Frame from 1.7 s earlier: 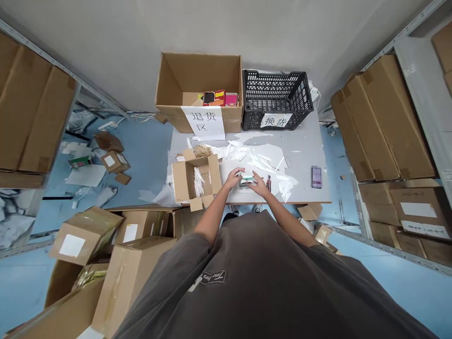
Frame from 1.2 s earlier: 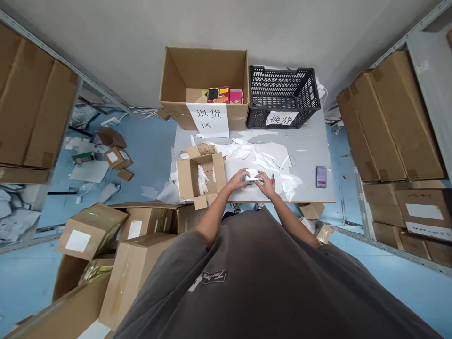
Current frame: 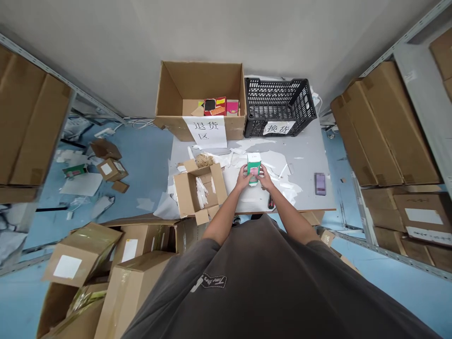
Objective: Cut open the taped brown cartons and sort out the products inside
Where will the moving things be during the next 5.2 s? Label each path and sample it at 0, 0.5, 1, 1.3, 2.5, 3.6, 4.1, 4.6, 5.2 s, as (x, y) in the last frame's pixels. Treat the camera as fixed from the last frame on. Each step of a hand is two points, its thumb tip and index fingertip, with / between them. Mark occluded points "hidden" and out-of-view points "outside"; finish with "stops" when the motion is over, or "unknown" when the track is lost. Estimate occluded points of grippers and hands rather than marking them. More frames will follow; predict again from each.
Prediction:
small green product box: (254, 169) (259, 115) (248, 109) (257, 112) stops
open brown carton with packing paper: (201, 191) (201, 191) (201, 191) (201, 191) (227, 182) (379, 276) (379, 276) hidden hidden
left hand: (253, 173)/(247, 165) (265, 116)/(254, 105) (262, 107)/(253, 92) (255, 114)/(246, 101) (229, 210)/(231, 208) (371, 263)/(380, 261) (307, 223)/(311, 210) (175, 326)/(153, 326) outside
right hand: (254, 175)/(257, 165) (267, 119)/(270, 104) (258, 109)/(260, 101) (262, 114)/(262, 104) (245, 204)/(245, 204) (392, 287)/(402, 285) (337, 222)/(343, 209) (199, 277)/(178, 272) outside

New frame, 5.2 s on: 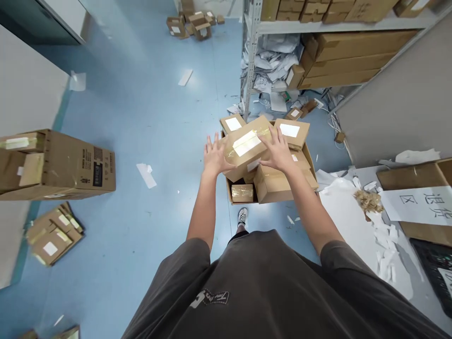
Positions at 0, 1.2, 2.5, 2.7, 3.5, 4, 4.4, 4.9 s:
long taped brown carton with white label: (247, 146) (247, 153) (379, 245) (372, 237) (381, 237) (385, 234) (385, 235) (390, 241)
left hand: (235, 166)/(227, 136) (237, 179)/(233, 145) (365, 239)/(396, 233) (360, 234)/(385, 227) (373, 223)/(384, 207) (372, 240)/(387, 228) (363, 241)/(377, 230) (407, 235)/(417, 221)
right hand: (259, 162)/(258, 135) (257, 168)/(238, 137) (376, 260)/(403, 242) (371, 255)/(393, 238) (371, 244)/(395, 241) (383, 230)/(401, 249) (370, 255)/(390, 254) (428, 259)/(437, 255)

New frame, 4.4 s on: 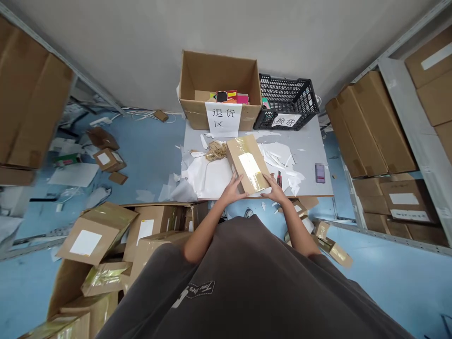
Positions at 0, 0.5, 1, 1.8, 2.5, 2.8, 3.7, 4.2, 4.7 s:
long taped brown carton with white label: (249, 165) (254, 175) (251, 171) (250, 174) (248, 162) (250, 166) (251, 172) (240, 169) (240, 167)
left hand: (249, 195)/(243, 174) (244, 172)/(234, 157) (246, 167)/(235, 154) (242, 146)/(226, 138) (247, 181)/(236, 165) (239, 152)/(225, 142) (239, 156)/(223, 145) (241, 176)/(225, 154) (235, 184)/(225, 154)
right hand: (261, 193)/(262, 173) (263, 167)/(262, 154) (258, 167)/(260, 151) (257, 145)/(260, 137) (257, 182)/(258, 161) (260, 150)/(266, 134) (258, 151)/(268, 134) (249, 165)/(251, 150) (279, 183)/(282, 173)

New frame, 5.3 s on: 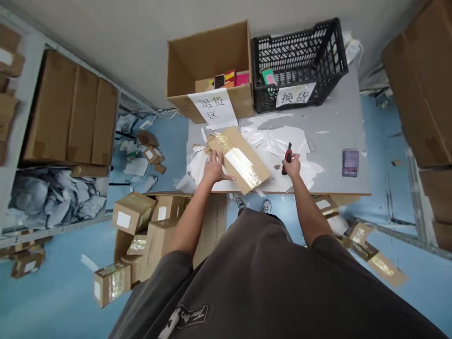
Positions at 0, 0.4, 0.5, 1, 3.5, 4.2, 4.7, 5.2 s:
long taped brown carton with white label: (238, 160) (238, 164) (238, 163) (236, 165) (228, 173) stops
red and black utility knife: (287, 158) (124, 168) (116, 166) (102, 177) (258, 280) (271, 289) (264, 301) (243, 269)
left hand: (235, 179)/(220, 151) (238, 177)/(224, 151) (238, 176)/(225, 150) (237, 177)/(224, 152) (251, 195)/(250, 171) (253, 192)/(251, 167) (248, 173)/(247, 155) (249, 174)/(245, 157)
right hand: (284, 161)/(289, 155) (227, 142)/(232, 139) (226, 142)/(231, 140) (226, 151)/(231, 145) (263, 175)/(264, 179) (261, 190)/(270, 194) (268, 181)/(268, 186) (264, 179)/(266, 176)

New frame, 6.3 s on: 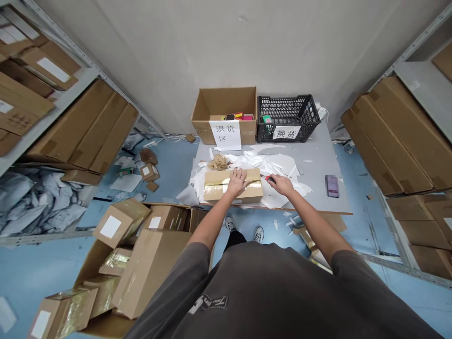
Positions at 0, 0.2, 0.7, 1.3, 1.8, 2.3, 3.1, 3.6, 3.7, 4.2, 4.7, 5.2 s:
long taped brown carton with white label: (233, 185) (233, 185) (232, 179) (245, 179) (237, 181) (239, 185) stops
red and black utility knife: (270, 179) (273, 181) (271, 183) (268, 184) (266, 170) (276, 182) (286, 199) (288, 202) (288, 201) (275, 189) (272, 184) (272, 194)
left hand: (251, 184)/(246, 171) (252, 185)/(247, 171) (223, 185)/(213, 177) (234, 197)/(246, 189) (246, 203)/(250, 188) (255, 202)/(254, 180) (252, 202)/(253, 182) (257, 191)/(255, 171) (256, 190)/(254, 170) (258, 187)/(252, 172) (258, 185)/(254, 174) (251, 185)/(249, 172)

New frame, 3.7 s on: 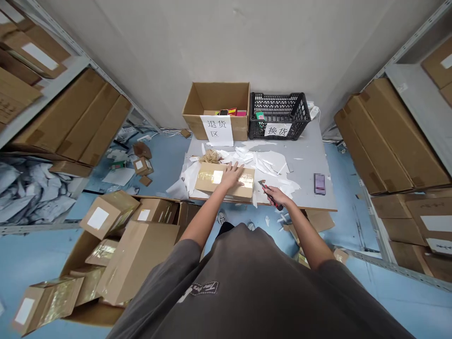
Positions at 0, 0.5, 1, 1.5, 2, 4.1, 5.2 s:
long taped brown carton with white label: (225, 181) (226, 182) (226, 184) (226, 183) (237, 180) (220, 173) (224, 176)
red and black utility knife: (272, 197) (261, 185) (259, 181) (258, 191) (261, 155) (236, 182) (216, 153)
left hand: (243, 186)/(242, 166) (245, 183)/(241, 168) (245, 181)/(242, 171) (238, 181)/(237, 168) (229, 185)/(222, 178) (219, 192)/(218, 190) (221, 175)/(212, 158)
right hand: (261, 188)/(267, 193) (260, 185)/(258, 187) (260, 183)/(261, 181) (248, 189)/(257, 189) (250, 160)/(259, 158) (231, 174)/(233, 181) (216, 157)/(220, 156)

